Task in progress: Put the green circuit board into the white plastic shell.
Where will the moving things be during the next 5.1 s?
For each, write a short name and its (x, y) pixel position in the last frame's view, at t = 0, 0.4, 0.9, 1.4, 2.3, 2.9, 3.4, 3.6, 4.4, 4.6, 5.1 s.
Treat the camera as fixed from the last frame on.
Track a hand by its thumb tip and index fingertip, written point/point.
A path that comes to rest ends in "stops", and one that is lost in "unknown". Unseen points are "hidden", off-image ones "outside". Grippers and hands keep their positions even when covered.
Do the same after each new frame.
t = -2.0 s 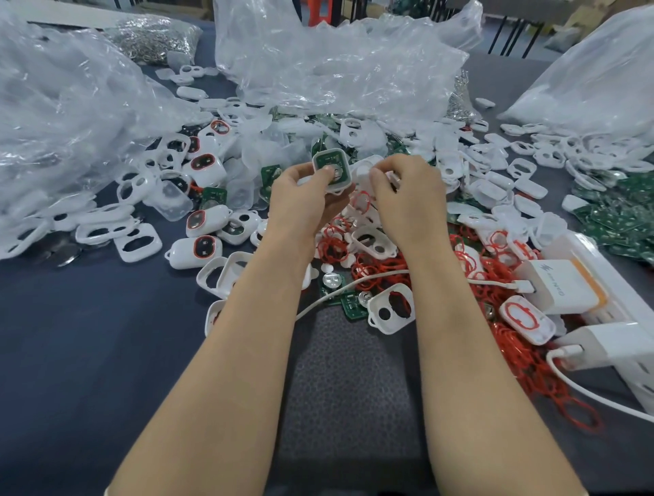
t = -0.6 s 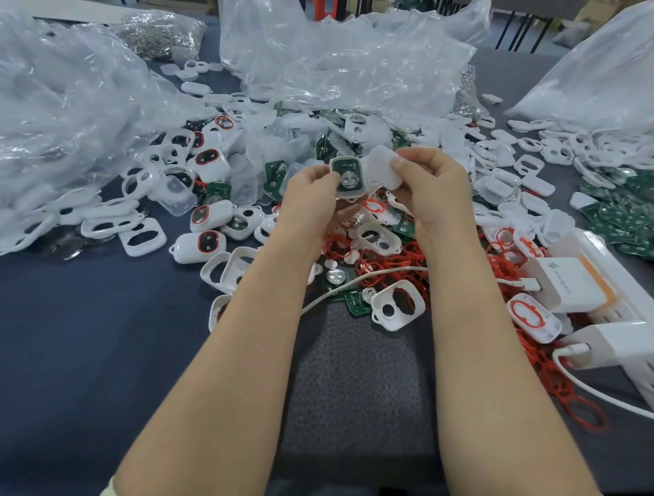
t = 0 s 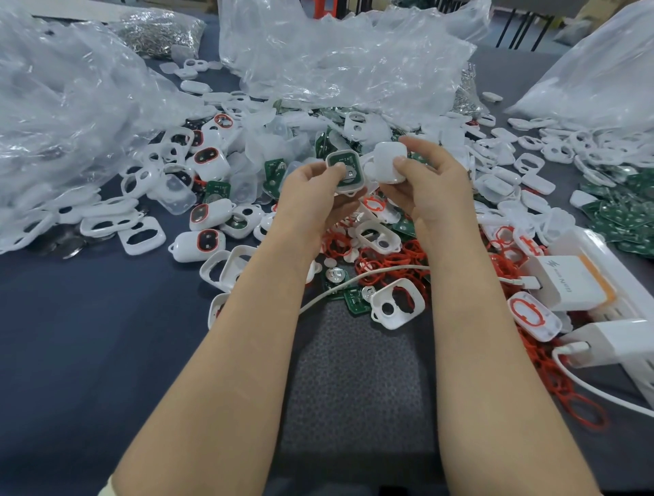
white plastic shell with green circuit board: (344, 171) (344, 171) (352, 175) (357, 177) (360, 166) (360, 175) (350, 165) (349, 156) (356, 162) (357, 167) (359, 166)
white plastic back cover: (389, 163) (381, 175) (365, 169) (357, 173) (360, 160) (360, 171) (351, 162) (349, 154) hidden hidden hidden
left hand: (341, 169)/(342, 168) (347, 171)/(340, 167) (339, 171)/(348, 163) (350, 161)/(353, 166) (361, 180)/(353, 147) (366, 176)/(365, 153) (339, 158)/(349, 147) (309, 123)/(343, 148) (354, 167)/(351, 158) (357, 164)/(352, 157) (355, 161)/(348, 160)
right hand: (395, 162)/(399, 140) (390, 165)/(392, 156) (374, 161)/(376, 150) (364, 165)/(366, 154) (369, 169)/(355, 169) (369, 163)/(358, 156) (352, 178)/(346, 173) (354, 167)/(349, 151) (376, 163)/(371, 144) (368, 167)/(363, 160) (364, 172)/(361, 166)

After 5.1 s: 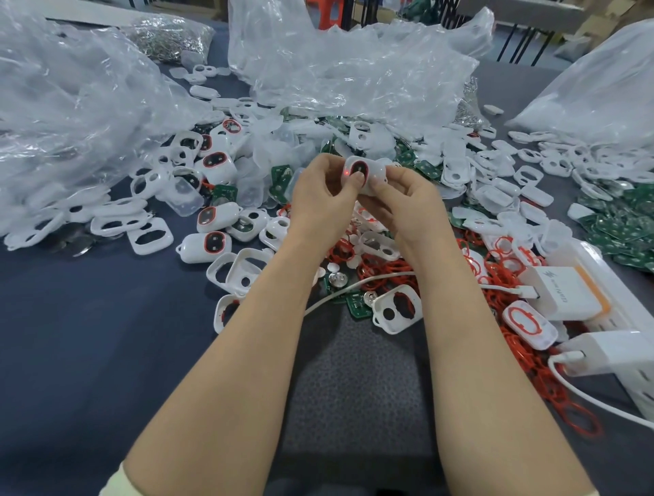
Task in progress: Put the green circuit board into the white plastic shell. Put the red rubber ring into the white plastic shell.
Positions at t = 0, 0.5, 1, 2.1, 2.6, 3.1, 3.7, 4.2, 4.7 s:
white plastic shell with green circuit board: (364, 174) (368, 171) (364, 173) (361, 178) (252, 111) (22, 144) hidden hidden hidden
white plastic shell with two holes: hidden hidden hidden hidden hidden hidden hidden (280, 154) (304, 154)
left hand: (360, 168)/(353, 168) (365, 166)/(361, 159) (362, 165)/(357, 160) (357, 169)/(352, 170) (185, 67)/(188, 62) (23, 152)/(12, 149) (77, 92)/(83, 89) (273, 133)/(287, 139) (298, 151)/(306, 148)
right hand: (369, 179)/(366, 174) (374, 179)/(366, 171) (369, 179)/(360, 172) (367, 185)/(360, 179) (255, 114)/(262, 120) (69, 126)/(81, 106) (142, 186)/(149, 185) (324, 196)/(318, 176) (356, 163)/(349, 154)

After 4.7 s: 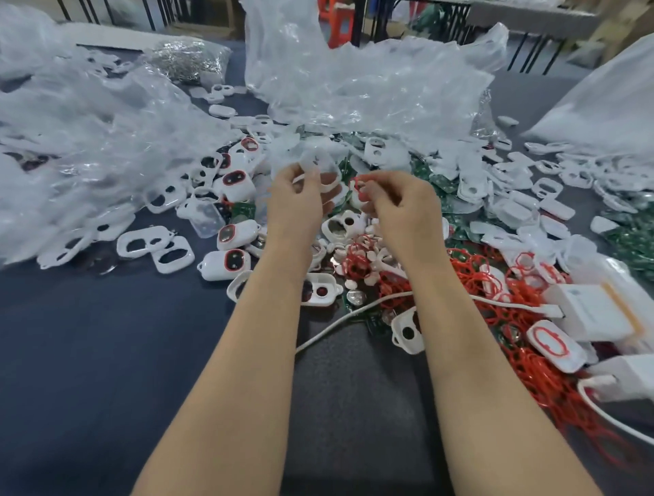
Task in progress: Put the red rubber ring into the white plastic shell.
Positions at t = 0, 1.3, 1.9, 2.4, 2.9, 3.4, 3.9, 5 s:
white plastic shell with two holes: (319, 174) (357, 193) (362, 191) (363, 193) (363, 198) (363, 199) (368, 192) (366, 187)
red rubber ring: (362, 190) (371, 199) (367, 198) (370, 199) (368, 204) (368, 201) (368, 198) (380, 199)
left hand: (313, 170)/(321, 167) (365, 188)/(362, 195) (357, 191)/(364, 188) (360, 187)/(371, 184) (358, 191)/(366, 191) (368, 193)/(372, 200) (359, 195)/(373, 187) (365, 195)/(371, 187)
right hand: (371, 182)/(363, 173) (381, 196)/(372, 195) (376, 191)/(377, 196) (375, 195)/(378, 199) (377, 199)/(380, 207) (372, 202)/(377, 211) (375, 195)/(379, 202) (383, 196)/(388, 199)

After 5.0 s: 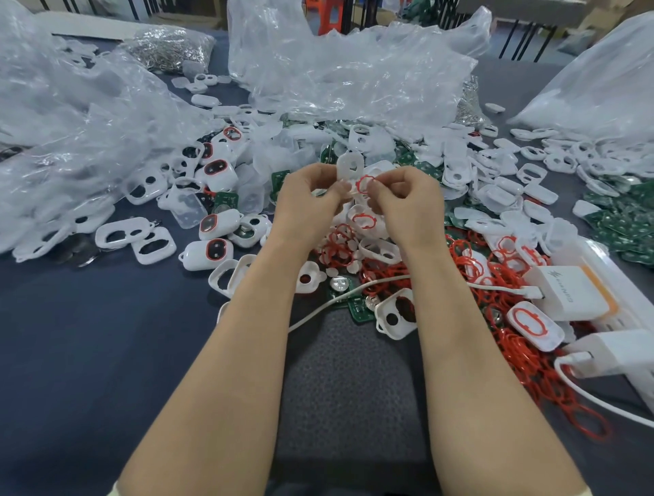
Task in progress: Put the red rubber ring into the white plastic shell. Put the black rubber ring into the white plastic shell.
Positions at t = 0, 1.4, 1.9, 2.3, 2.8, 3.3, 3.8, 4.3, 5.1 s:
white plastic shell with two holes: (349, 173) (355, 178) (349, 176) (350, 172) (353, 175) (352, 172) (347, 166) (90, 136) (209, 150)
red rubber ring: (365, 185) (360, 187) (354, 183) (352, 177) (354, 184) (351, 180) hidden hidden (206, 143)
left hand: (349, 181)/(355, 173) (366, 184)/(355, 178) (350, 181)/(349, 179) (352, 180)/(354, 172) (345, 176)/(353, 176) (339, 169)/(356, 175) (351, 173)/(354, 175) (70, 139)/(92, 143) (168, 109)/(196, 142)
right hand: (368, 182)/(372, 184) (365, 183)/(367, 190) (363, 179)/(365, 185) (364, 173)/(351, 188) (361, 179)/(356, 176) (360, 172)/(354, 179) (341, 145)/(330, 167) (120, 187)/(136, 188) (280, 163)/(268, 158)

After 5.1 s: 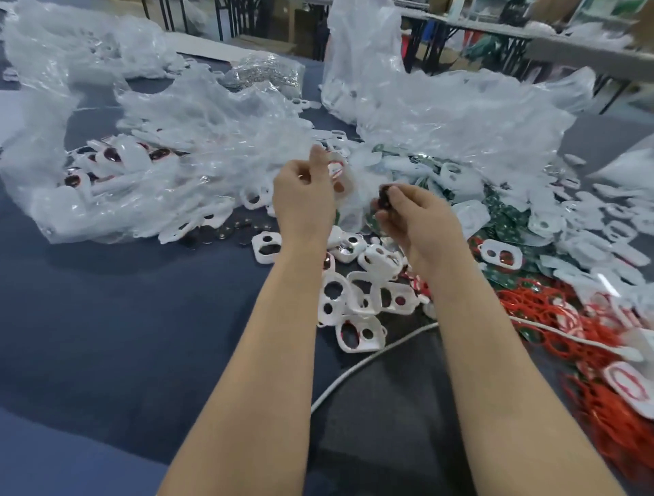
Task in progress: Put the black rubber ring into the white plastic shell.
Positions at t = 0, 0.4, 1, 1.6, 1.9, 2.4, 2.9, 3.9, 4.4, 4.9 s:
white plastic shell with two holes: (336, 177) (429, 213) (451, 214) (446, 214) (450, 219) (453, 223) (443, 216) (457, 204) (399, 205) (408, 205)
red rubber ring: (335, 171) (429, 203) hidden hidden hidden hidden hidden hidden hidden hidden
black oval insert: (385, 197) (468, 209) (452, 210) (446, 209) (452, 213) (455, 217) (443, 212) (413, 203) (398, 198) (406, 198)
left hand: (313, 140)/(327, 169) (419, 196)/(431, 199) (447, 219)/(446, 209) (437, 212)/(436, 210) (439, 219)/(451, 209) (452, 207)/(452, 213) (435, 211)/(447, 207) (468, 201)/(464, 193) (399, 200)/(401, 194) (409, 205)/(409, 197)
right hand: (389, 194)/(381, 189) (463, 211)/(472, 203) (460, 214)/(457, 209) (452, 214)/(450, 211) (456, 218)/(456, 209) (461, 212)/(451, 212) (457, 209)/(467, 205) (462, 203)/(455, 197) (433, 268)/(430, 266) (423, 268)/(418, 264)

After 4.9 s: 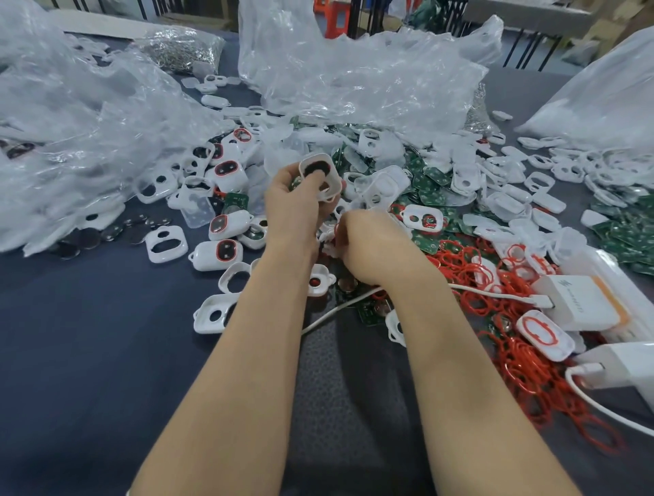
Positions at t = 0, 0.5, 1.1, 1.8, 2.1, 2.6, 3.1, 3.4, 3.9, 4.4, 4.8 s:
white plastic shell with two holes: (320, 176) (335, 179) (354, 175) (363, 176) (359, 178) (348, 179) (310, 169) (331, 178) (336, 177) (347, 182) (356, 187)
black oval insert: (317, 169) (332, 173) (353, 169) (363, 170) (359, 173) (346, 174) (307, 164) (328, 172) (333, 171) (345, 176) hidden
small white button: hidden (375, 183) (356, 191) (364, 186) (360, 187) (352, 189) hidden hidden hidden (351, 191) hidden
translucent plastic liner: hidden hidden hidden hidden hidden hidden hidden hidden (372, 198) (384, 169) (358, 186)
left hand: (321, 176)/(319, 167) (334, 187)/(329, 178) (347, 186)/(357, 175) (364, 181)/(358, 174) (357, 189)/(355, 173) (344, 189)/(344, 175) (310, 177)/(302, 164) (327, 188)/(326, 173) (335, 189)/(329, 173) (336, 184)/(339, 177) (350, 194)/(356, 180)
right hand: (345, 242)/(343, 239) (375, 188)/(373, 178) (359, 181)/(354, 178) (366, 182)/(373, 178) (360, 180)/(371, 177) (373, 167)/(373, 172) (392, 193)/(388, 191) (391, 227)/(400, 226) (379, 188)/(371, 175) (395, 173)/(395, 171) (370, 176)/(372, 175)

